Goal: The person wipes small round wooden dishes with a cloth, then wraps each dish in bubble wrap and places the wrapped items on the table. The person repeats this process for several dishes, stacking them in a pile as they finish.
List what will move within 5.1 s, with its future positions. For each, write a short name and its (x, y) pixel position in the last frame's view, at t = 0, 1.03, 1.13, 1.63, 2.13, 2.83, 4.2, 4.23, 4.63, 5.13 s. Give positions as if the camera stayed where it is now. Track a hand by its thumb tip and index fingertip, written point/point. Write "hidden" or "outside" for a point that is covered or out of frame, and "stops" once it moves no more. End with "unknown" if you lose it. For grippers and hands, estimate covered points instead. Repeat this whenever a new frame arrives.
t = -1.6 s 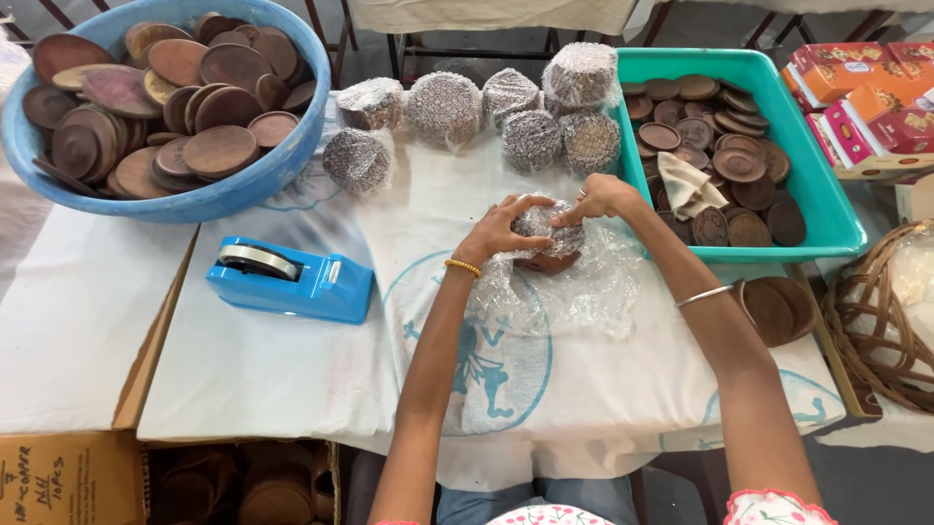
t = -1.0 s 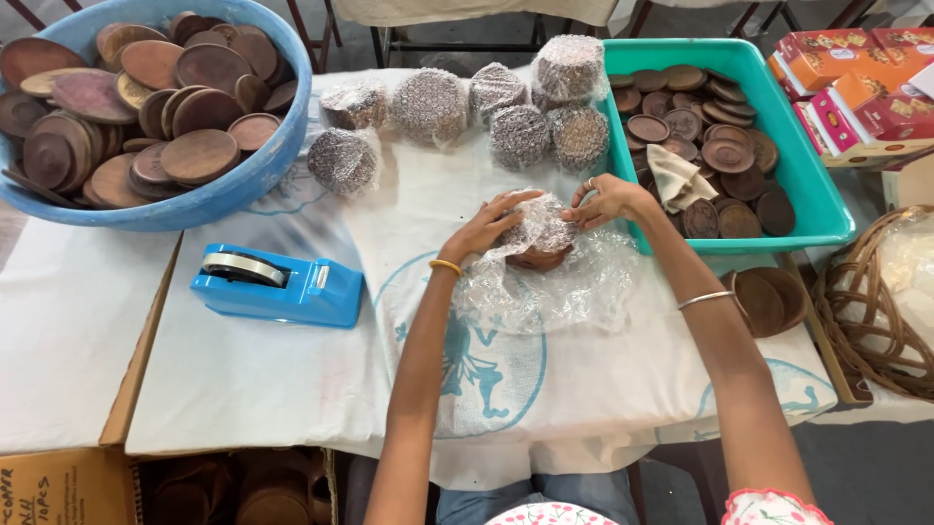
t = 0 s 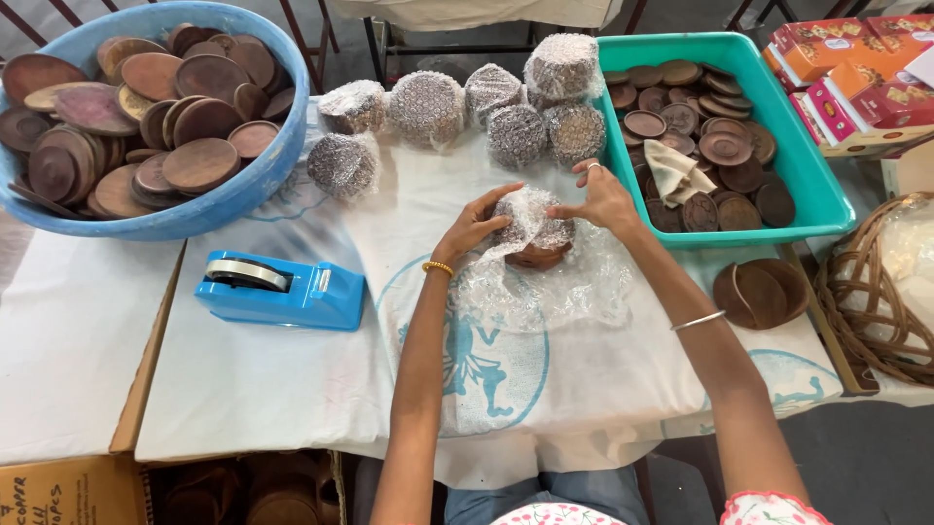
bubble wrap sheet: (541, 265) (539, 258) (537, 258) (537, 254) (532, 254) (546, 235) (550, 236) (551, 236) (546, 226) (538, 216)
left hand: (509, 223)/(521, 186) (481, 256)/(508, 214) (478, 256)/(510, 222) (494, 263)/(514, 226) (502, 268)/(517, 230) (535, 235)/(540, 207) (536, 226)/(540, 222) (538, 229)/(544, 220) (542, 227)/(533, 217) (531, 226)/(530, 202)
right hand: (548, 218)/(580, 171) (623, 234)/(593, 211) (614, 242)/(600, 231) (607, 249)/(584, 218) (571, 246)/(566, 234) (551, 232)/(578, 199) (551, 302)/(587, 263) (547, 294)/(583, 256) (570, 251)/(571, 228) (553, 206)/(557, 200)

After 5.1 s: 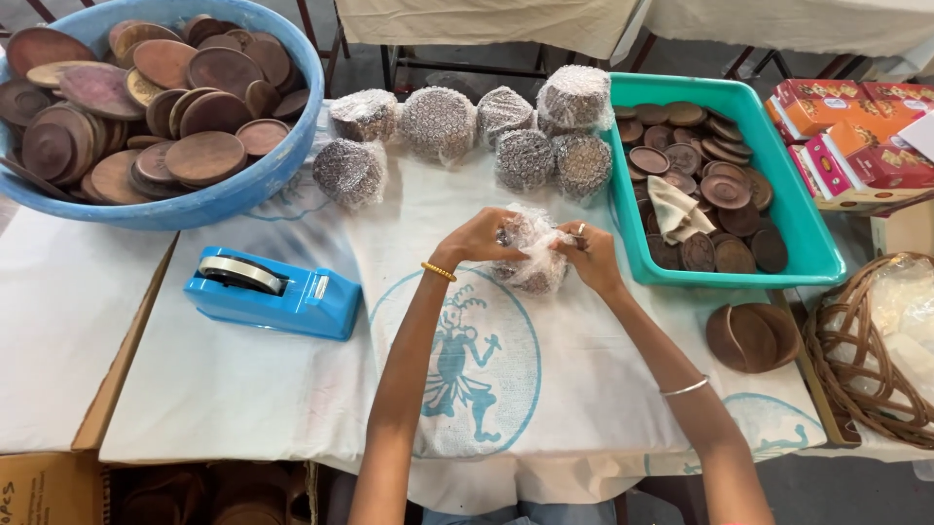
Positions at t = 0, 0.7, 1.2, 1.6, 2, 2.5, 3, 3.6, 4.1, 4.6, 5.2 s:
bubble wrap sheet: (533, 249) (526, 258) (523, 258) (522, 259) (515, 253) (525, 262) (514, 262) (517, 251) stops
left hand: (525, 259)/(526, 235) (523, 223)/(516, 225) (523, 220)/(507, 225) (515, 220)/(492, 206) (552, 240)/(558, 215) (520, 243)/(519, 224) (509, 247)/(491, 227) (511, 247)/(500, 215) (516, 246)/(502, 215) (515, 241)/(497, 214) (520, 239)/(495, 212)
right hand: (549, 242)/(553, 235) (536, 226)/(551, 231) (530, 230)/(546, 232) (526, 230)/(552, 236) (538, 227)/(553, 220) (526, 230)/(525, 225) (524, 230)/(523, 231) (528, 236)/(531, 214) (528, 236)/(547, 210) (529, 238)/(535, 211) (522, 242)/(551, 214)

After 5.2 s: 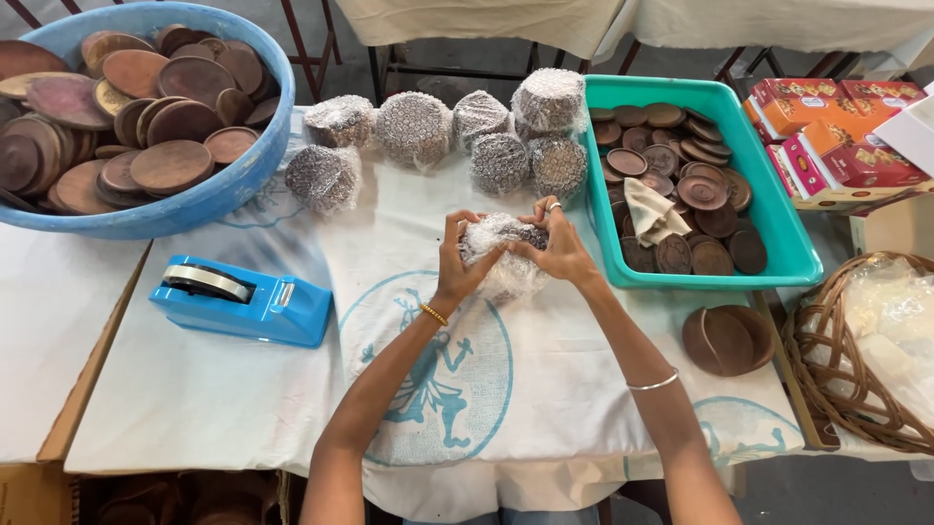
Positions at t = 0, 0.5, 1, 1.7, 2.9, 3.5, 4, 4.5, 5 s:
left hand: (503, 245)/(477, 218) (505, 245)/(479, 220) (522, 254)/(492, 224) (514, 252)/(481, 224) (515, 258)/(477, 217) (496, 251)/(484, 214) (481, 234)/(480, 215) stops
right hand: (506, 247)/(535, 219) (521, 259)/(526, 218) (521, 264)/(555, 220) (510, 272)/(534, 221) (509, 266)/(548, 226) (520, 249)/(534, 214) (525, 235)/(527, 218) (537, 224)/(525, 221) (435, 218)/(435, 197)

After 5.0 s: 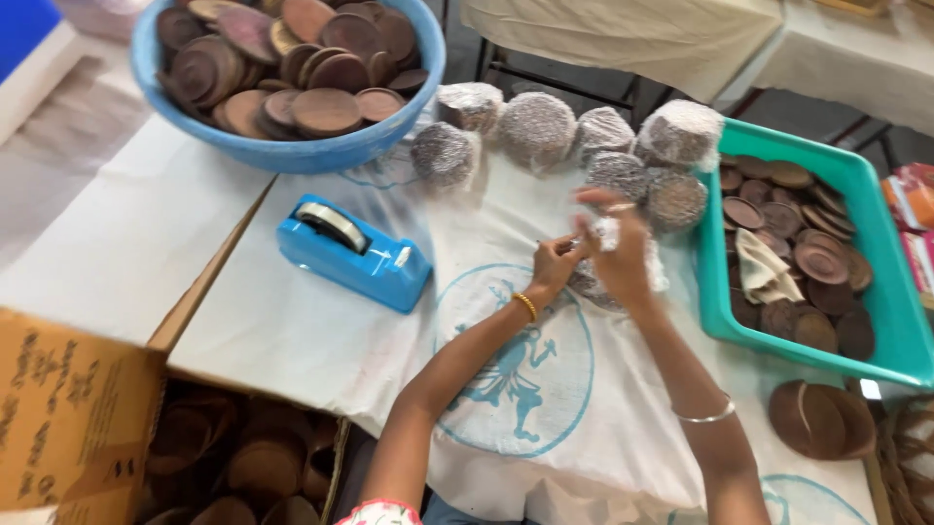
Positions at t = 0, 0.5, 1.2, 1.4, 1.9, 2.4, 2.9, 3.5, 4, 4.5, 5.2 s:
bubble wrap sheet: (613, 262) (627, 263) (627, 265) (631, 267) (604, 262) (612, 267) stops
strip of clear tape: hidden hidden (452, 274) (471, 272) (517, 260) (567, 248) (619, 234) (613, 230) (609, 227) (620, 231) (622, 237)
left hand: (587, 243)/(581, 237) (603, 245)/(597, 231) (602, 244)/(591, 233) (601, 251)/(595, 235) (586, 238)/(577, 241) (596, 247)/(567, 222) (601, 224)/(601, 236) (609, 221)/(606, 236) (597, 215)/(599, 226) (594, 212)/(592, 218) (604, 230)/(598, 227)
right hand: (577, 220)/(582, 201) (374, 230)/(392, 245) (469, 272)/(471, 287) (473, 268)/(487, 275) (629, 238)/(624, 241) (638, 244)/(650, 214) (624, 251)/(649, 210) (620, 253)/(637, 219) (620, 255)/(631, 228) (630, 246)/(646, 242) (630, 238)/(657, 255)

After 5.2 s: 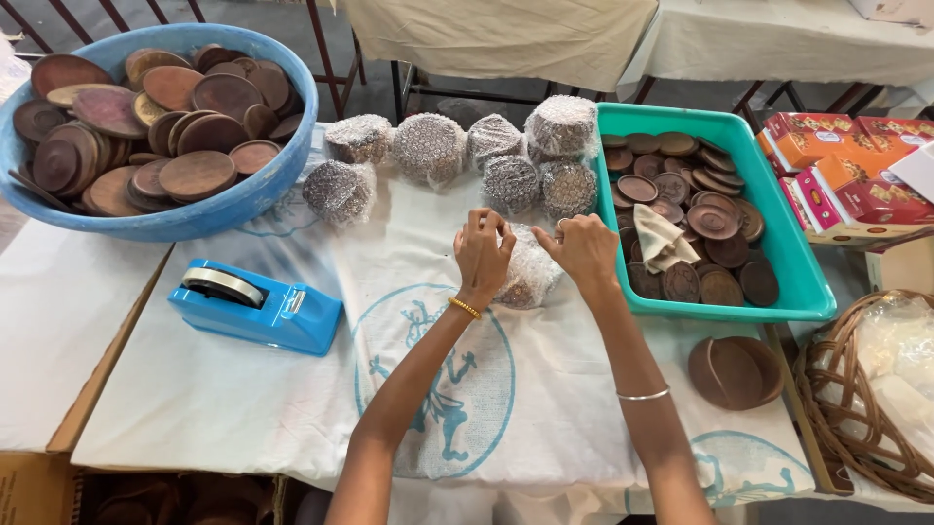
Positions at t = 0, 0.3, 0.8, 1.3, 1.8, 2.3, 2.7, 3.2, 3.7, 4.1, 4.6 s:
strip of clear tape: (525, 233) (522, 240) (530, 246) (544, 247) (555, 246) (563, 244) (556, 244) (555, 252) (549, 257) (534, 257) (534, 256)
left hand: (507, 229)/(502, 228) (511, 241)/(501, 238) (518, 247)/(508, 234) (522, 248)/(511, 234) (525, 248)/(514, 235) (524, 246)/(514, 235) (525, 245)/(515, 234) (525, 246)/(514, 236) (519, 246)/(507, 243) (508, 246)/(485, 227) (509, 245)/(488, 232)
right hand: (532, 232)/(561, 243) (525, 242)/(560, 248) (531, 255)/(561, 247) (557, 235)/(572, 259) (603, 215)/(588, 243) (595, 256)/(594, 226) (573, 256)/(575, 239) (575, 251)/(582, 257) (564, 269)/(575, 271) (558, 267)/(564, 265) (558, 266)/(555, 258)

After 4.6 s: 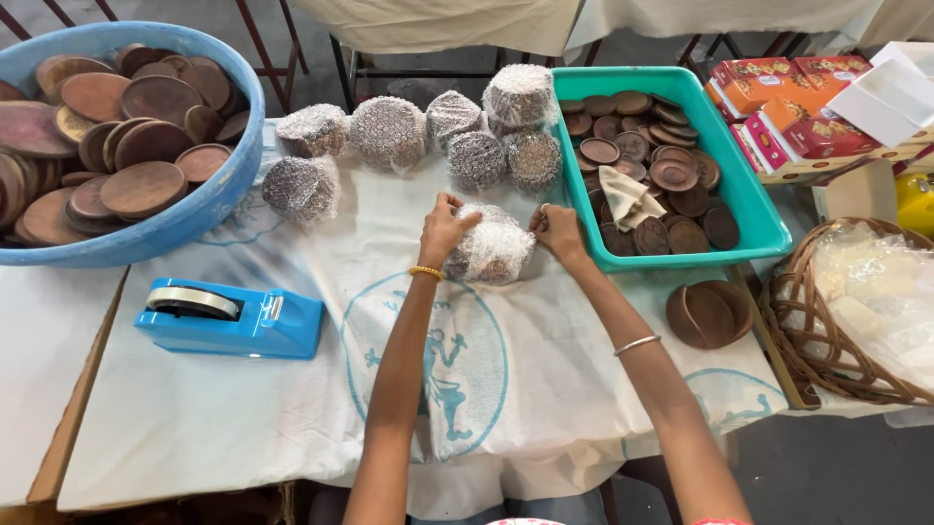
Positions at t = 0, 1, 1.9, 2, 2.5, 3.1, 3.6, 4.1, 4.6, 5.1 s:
stack of round wooden dishes: (490, 248) (473, 244) (457, 238) (456, 239) (453, 239) (456, 237) (460, 242) (416, 239) (440, 248) (440, 248)
bubble wrap sheet: (492, 244) (476, 244) (461, 240) (459, 240) (461, 238) (465, 236) (467, 242) (418, 234) (438, 242) (438, 242)
strip of clear tape: hidden hidden hidden hidden hidden (276, 279) (350, 296) (421, 234) (439, 214) (438, 218)
left hand: (482, 216)/(458, 206) (470, 277)/(442, 217) (466, 251)/(440, 212) (464, 248)/(439, 213) (473, 247)/(447, 214) (475, 243)/(448, 210) (478, 244)/(450, 211) (407, 214)/(390, 212) (396, 202)/(391, 191) (431, 228)/(427, 213)
right hand: (531, 232)/(527, 224) (483, 239)/(497, 216) (473, 245)/(475, 203) (475, 243)/(473, 202) (296, 284)/(292, 263) (276, 271)/(295, 276) (356, 292)/(378, 290) (433, 232)/(429, 226) (457, 210)/(464, 216) (443, 210)/(460, 215)

